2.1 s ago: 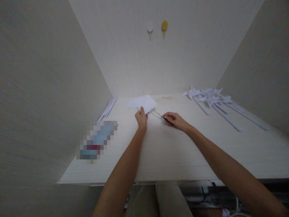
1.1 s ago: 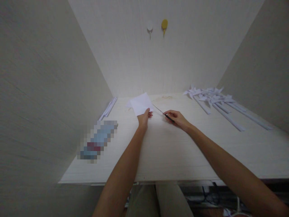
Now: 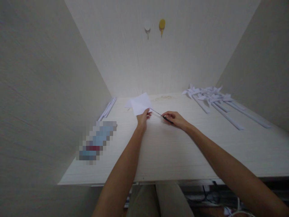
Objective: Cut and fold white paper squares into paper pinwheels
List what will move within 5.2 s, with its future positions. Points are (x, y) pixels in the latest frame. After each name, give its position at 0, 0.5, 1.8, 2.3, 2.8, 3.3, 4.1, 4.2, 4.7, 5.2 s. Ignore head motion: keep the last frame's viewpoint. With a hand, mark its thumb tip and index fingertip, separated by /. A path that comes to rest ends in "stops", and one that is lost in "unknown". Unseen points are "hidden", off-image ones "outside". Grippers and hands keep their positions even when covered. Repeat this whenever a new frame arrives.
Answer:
left hand: (149, 109)/(148, 109) (149, 110)/(150, 112) (150, 111)/(152, 112) stops

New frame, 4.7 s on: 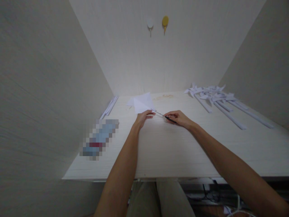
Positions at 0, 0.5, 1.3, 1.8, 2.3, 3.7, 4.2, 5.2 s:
creased white paper square: (144, 103) (145, 104) (146, 104) (147, 104) (148, 104) (150, 104) stops

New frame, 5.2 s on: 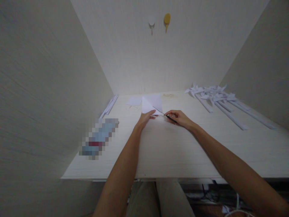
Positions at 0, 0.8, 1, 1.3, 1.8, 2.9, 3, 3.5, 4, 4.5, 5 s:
creased white paper square: (152, 104) (151, 105) (153, 104) (153, 103) (145, 101) (153, 103) (151, 103) (146, 100) stops
black-handled scissors: (166, 116) (166, 116) (166, 115) (167, 114) (166, 114) (169, 109) (169, 109) (165, 113) stops
left hand: (156, 110)/(156, 112) (150, 106)/(149, 106) (149, 106)/(148, 106) (149, 106)/(148, 106) (142, 104)/(141, 105) (157, 110)/(155, 107) (155, 108)/(153, 107) (150, 105)/(150, 106) (155, 108)/(155, 109) stops
right hand: (166, 118)/(164, 117) (166, 119)/(165, 117) (167, 117)/(165, 116) (168, 117)/(166, 115) (168, 115)/(164, 115) (170, 111)/(168, 110) (169, 112)/(167, 110) (166, 115)/(164, 115) stops

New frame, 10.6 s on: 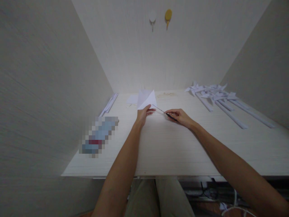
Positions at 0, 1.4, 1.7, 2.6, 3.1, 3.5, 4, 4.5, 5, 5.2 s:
creased white paper square: (146, 99) (151, 100) stops
left hand: (151, 105)/(151, 104) (154, 106)/(153, 105) (154, 106)/(154, 106) (155, 107)/(155, 107) (156, 107)/(156, 107) (156, 107)/(156, 107) (156, 107)/(157, 108) (156, 108)/(157, 108) (150, 103)/(149, 103) (148, 103)/(147, 105)

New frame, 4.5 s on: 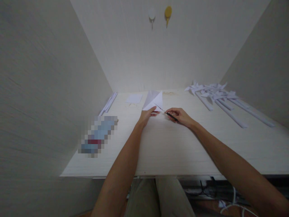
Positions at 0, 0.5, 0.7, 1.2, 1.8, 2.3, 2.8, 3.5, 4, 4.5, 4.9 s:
creased white paper square: (154, 101) (153, 100) (152, 100) (153, 100) (151, 101) (139, 98) (141, 98) (146, 97) stops
left hand: (156, 107)/(156, 107) (150, 103)/(149, 102) (148, 102)/(146, 104) (150, 106)/(149, 107) (149, 108)/(147, 107) (143, 102)/(142, 104) (148, 103)/(146, 103) (154, 104)/(154, 106) stops

